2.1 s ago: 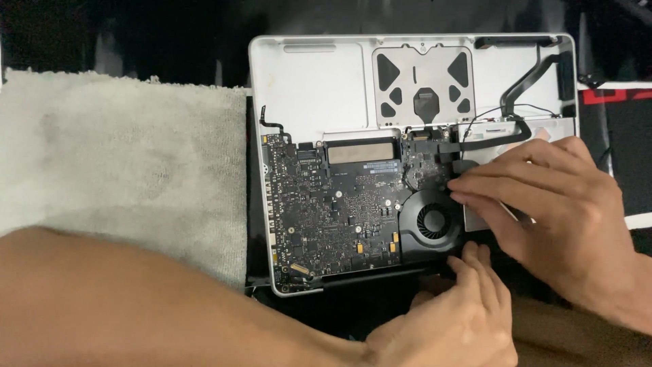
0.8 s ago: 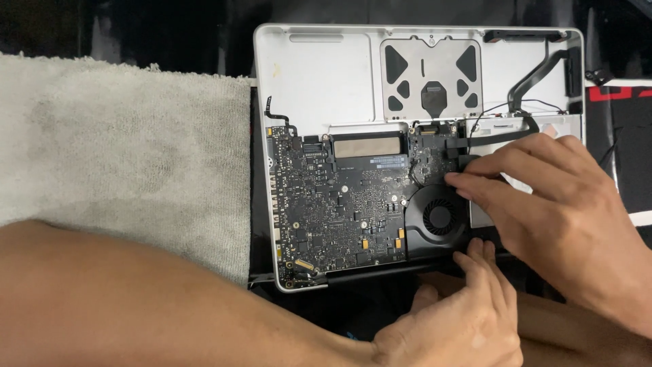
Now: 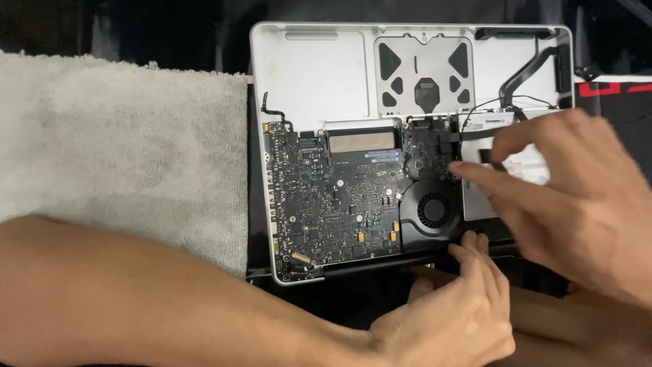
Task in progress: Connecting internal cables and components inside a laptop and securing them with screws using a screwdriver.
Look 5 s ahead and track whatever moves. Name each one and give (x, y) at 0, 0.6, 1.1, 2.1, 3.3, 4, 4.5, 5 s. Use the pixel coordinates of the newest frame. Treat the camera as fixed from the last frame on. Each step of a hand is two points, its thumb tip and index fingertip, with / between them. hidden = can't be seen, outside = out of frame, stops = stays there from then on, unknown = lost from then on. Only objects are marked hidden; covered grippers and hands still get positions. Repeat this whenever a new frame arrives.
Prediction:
black speaker module with ribbon cable: (499, 232) (533, 223) (564, 222) (551, 232) (514, 250) (525, 245) (534, 239) (514, 252)
thin black wire: (625, 148) (625, 148) (625, 148) (625, 148) (625, 148) (637, 153) (623, 158) (617, 160)
left hand: (413, 264)/(465, 245) (496, 295)/(497, 259) (510, 257)/(515, 246) (499, 269)/(528, 255) (480, 254)/(534, 260) (476, 267)/(528, 263) (482, 255)/(545, 258) (481, 246)/(527, 250)
right hand: (502, 188)/(461, 166) (588, 189)/(540, 172) (545, 239)/(550, 165) (554, 294)/(606, 254) (553, 305)/(538, 270) (558, 300)/(564, 280) (563, 310)/(548, 292) (563, 304)/(536, 273)

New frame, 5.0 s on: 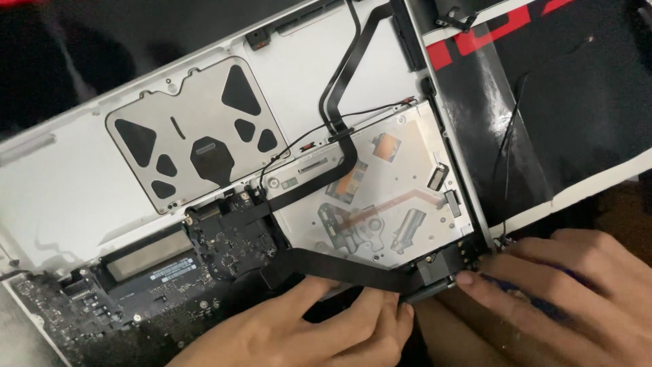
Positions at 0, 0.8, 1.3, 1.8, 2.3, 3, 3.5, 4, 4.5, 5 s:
thin black wire: (510, 127) (523, 132) (527, 127) (518, 146) (511, 144) (506, 138) (510, 120) (514, 133) (517, 123) (524, 127)
left hand: (346, 305)/(401, 297) (393, 317)/(457, 299) (380, 297)/(432, 282) (402, 319)/(442, 289) (394, 318)/(426, 290) (389, 308)/(413, 280) (392, 311)/(405, 280) (403, 316)/(423, 274) (396, 310)/(426, 272) (394, 312)/(426, 277)
right hand: (503, 312)/(463, 283) (507, 322)/(483, 294) (501, 318)/(480, 290) (527, 298)/(502, 287) (511, 287)/(493, 264) (502, 290)/(482, 278) (495, 271)/(487, 263) (494, 274)/(475, 255) (498, 267)/(492, 263) (489, 278)/(492, 262)

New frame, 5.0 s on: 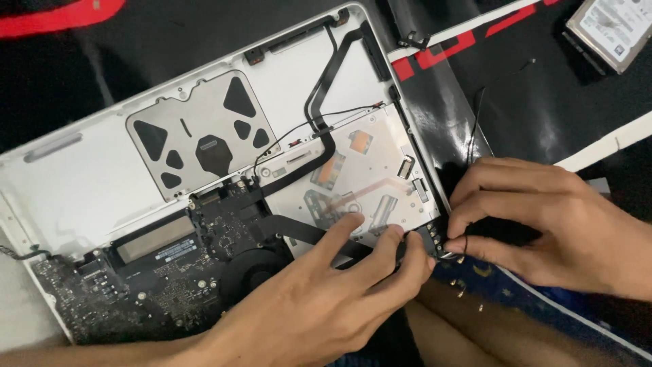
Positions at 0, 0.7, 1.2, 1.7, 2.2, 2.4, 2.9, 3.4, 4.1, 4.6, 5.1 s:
black speaker module with ribbon cable: (397, 251) (400, 258) (407, 258) (410, 254) (406, 259) (407, 256) (401, 256) (398, 251) (397, 251) stops
thin black wire: (475, 127) (475, 230) (475, 230) (475, 230) (475, 230) (475, 230) (475, 173) (475, 122) (472, 128) (470, 126) (467, 124)
left hand: (380, 284)/(406, 252) (384, 301)/(396, 260) (389, 284)/(397, 267) (385, 271)/(399, 258) (392, 278)/(406, 257) (395, 277)/(401, 255) (381, 291)/(405, 251) (376, 284)/(412, 248) (366, 284)/(412, 256) (363, 285)/(401, 256) (360, 285)/(395, 253)
right hand: (461, 257)/(462, 243) (487, 203)/(467, 184) (302, 174)/(262, 155) (312, 157)/(255, 143) (356, 186)/(329, 171) (408, 207)/(341, 181) (490, 184)/(436, 192) (493, 246)/(463, 247) (482, 266)/(451, 244) (477, 254)/(450, 240) (460, 249)/(439, 225)

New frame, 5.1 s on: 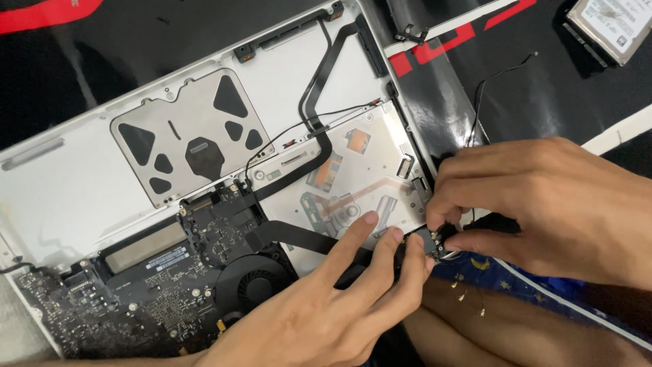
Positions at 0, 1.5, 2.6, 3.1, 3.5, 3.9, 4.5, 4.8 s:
black speaker module with ribbon cable: (397, 253) (393, 242) (414, 264) (392, 257) (389, 258) (389, 256) (390, 252) (396, 247)
thin black wire: (475, 120) (474, 133) stops
left hand: (364, 289)/(400, 255) (365, 279)/(410, 247) (357, 305)/(403, 270) (281, 254)/(273, 254) (247, 298)/(228, 296) (363, 315)/(366, 293) (333, 282)/(329, 281) (343, 282)/(337, 284)
right hand: (467, 250)/(445, 225) (476, 297)/(442, 262) outside/(488, 321) (445, 312)/(426, 262) (456, 310)/(427, 265) (473, 307)/(431, 270) (479, 301)/(422, 258) (470, 311)/(416, 264)

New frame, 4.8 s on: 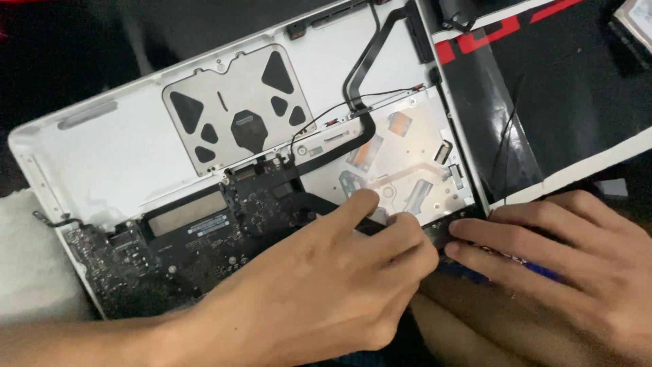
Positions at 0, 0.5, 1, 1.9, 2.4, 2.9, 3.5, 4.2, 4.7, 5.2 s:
black speaker module with ribbon cable: (428, 234) (431, 236) (422, 236) (430, 232) (447, 262) (411, 292) stops
left hand: (377, 264)/(370, 267) (392, 288)/(436, 260) (384, 289)/(410, 273) (386, 278)/(421, 260) (404, 297)/(431, 273) (301, 108)/(266, 105) outside outside outside outside
right hand: (498, 302)/(445, 252) (534, 241)/(481, 231) (501, 284)/(477, 238) (503, 278)/(467, 254) (494, 320)/(474, 276) unknown

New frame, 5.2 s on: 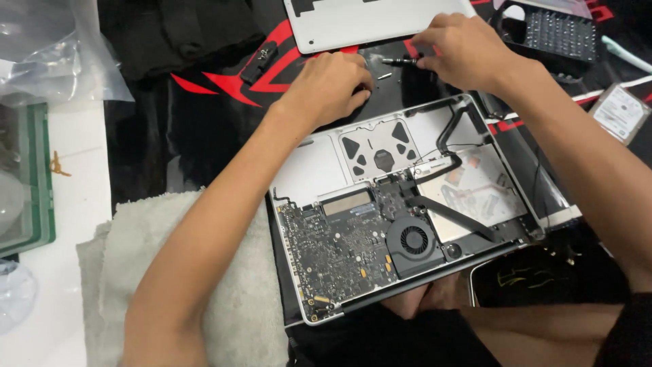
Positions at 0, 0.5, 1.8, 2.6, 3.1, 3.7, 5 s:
black and white precision screwdriver: (428, 62) (432, 57) (484, 53) (516, 37) (509, 43) (492, 41) (415, 58)
tiny black screw: hidden hidden (404, 61) (470, 7) (464, 8) hidden hidden
left hand: (359, 92)/(363, 89) (360, 91)/(362, 87) (402, 68)/(395, 72) (473, 11)/(469, 18) (465, 19)/(464, 23) (413, 31)/(414, 29) (369, 68)/(359, 65)
right hand: (428, 61)/(420, 43) (432, 60)/(426, 53) (469, 65)/(460, 54) (475, 26)/(488, 1) (478, 40)/(479, 5) (468, 45)/(473, 28) (401, 71)/(405, 67)

